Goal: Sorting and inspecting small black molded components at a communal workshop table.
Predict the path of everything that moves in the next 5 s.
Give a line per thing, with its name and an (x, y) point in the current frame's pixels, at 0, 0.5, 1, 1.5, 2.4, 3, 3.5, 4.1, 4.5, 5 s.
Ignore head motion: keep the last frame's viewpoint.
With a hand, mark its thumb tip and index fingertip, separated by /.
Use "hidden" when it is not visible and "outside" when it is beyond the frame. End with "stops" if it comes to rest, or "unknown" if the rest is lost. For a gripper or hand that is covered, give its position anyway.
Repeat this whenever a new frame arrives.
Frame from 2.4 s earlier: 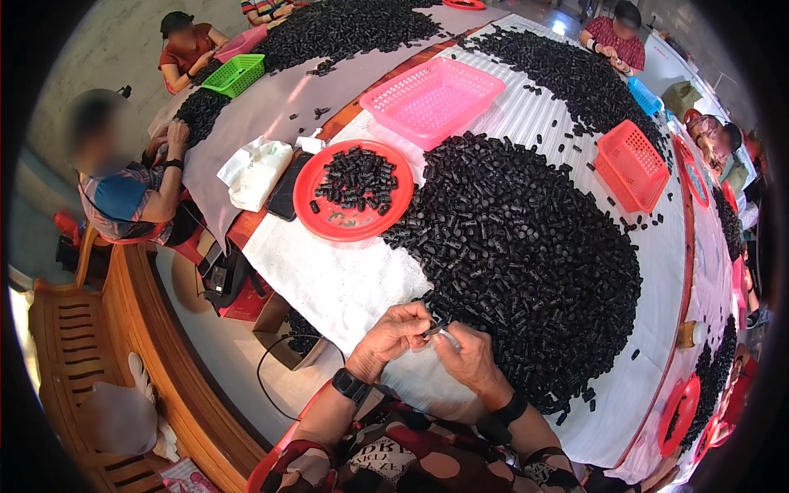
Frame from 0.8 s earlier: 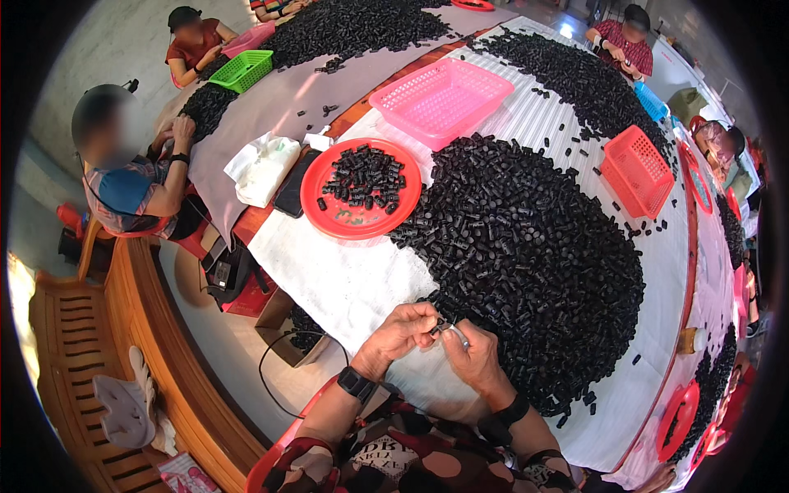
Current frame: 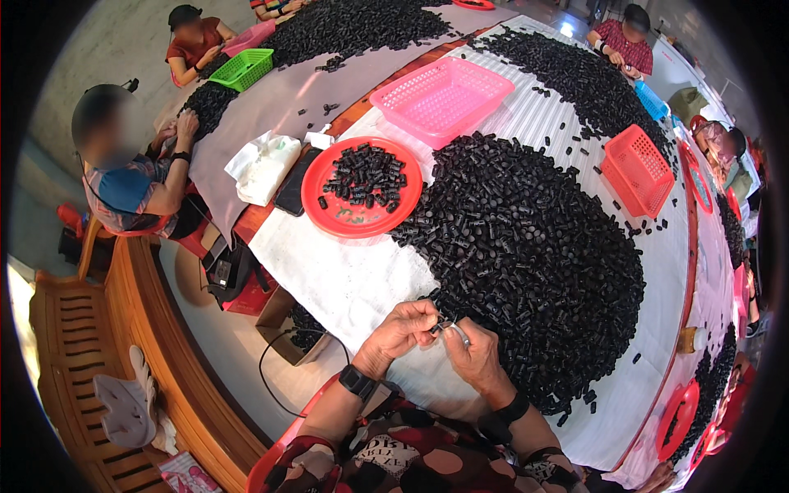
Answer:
left hand: (431, 316)/(434, 322) (433, 316)/(438, 324) (432, 315)/(436, 324) (429, 307)/(432, 313) (419, 310)/(420, 299) (426, 318)/(441, 319) (423, 321)/(436, 319) (427, 320)/(442, 316) stops

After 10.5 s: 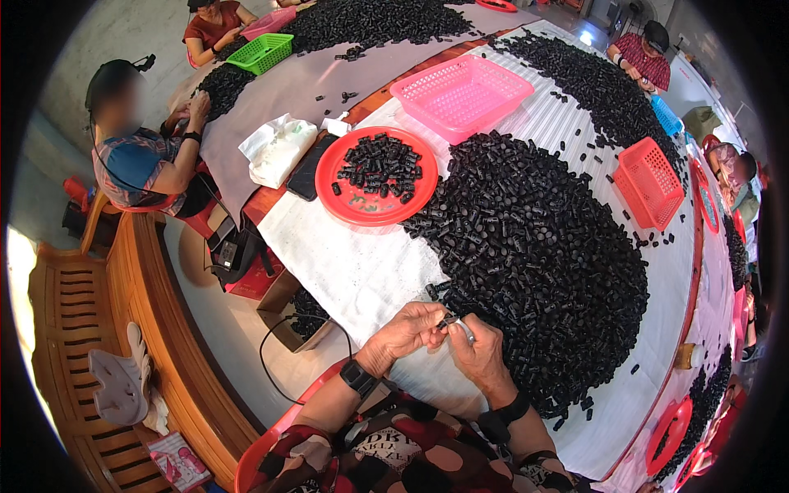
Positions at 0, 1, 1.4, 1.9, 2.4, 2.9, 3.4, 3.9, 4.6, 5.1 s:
left hand: (439, 312)/(447, 326) (439, 314)/(447, 328) (441, 312)/(448, 326) (440, 311)/(448, 325) (440, 311)/(446, 325) (440, 309)/(446, 323) (440, 310)/(445, 324) (443, 310)/(446, 324) (443, 306)/(447, 320) (396, 209)/(392, 203)

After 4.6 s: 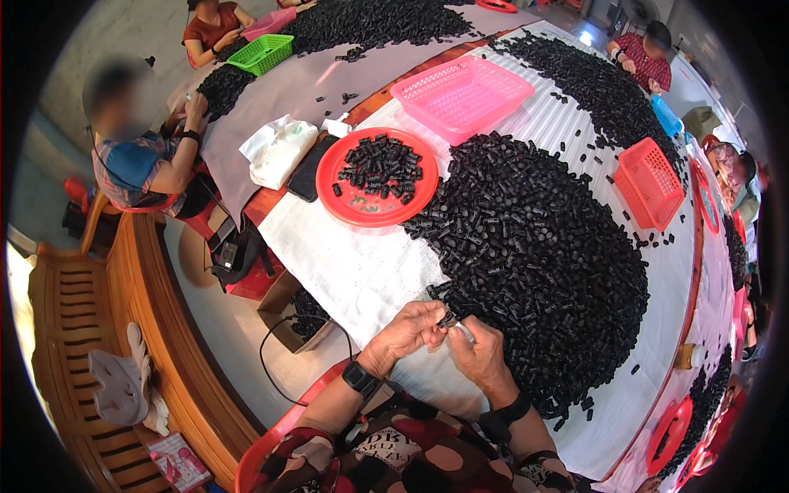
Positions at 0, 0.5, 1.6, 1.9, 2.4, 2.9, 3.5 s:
left hand: (443, 307)/(447, 320) (396, 211)/(393, 205) (434, 317)/(439, 309) (437, 319)/(448, 314) (431, 307)/(449, 308) (434, 311)/(447, 318) (436, 313)/(448, 319)

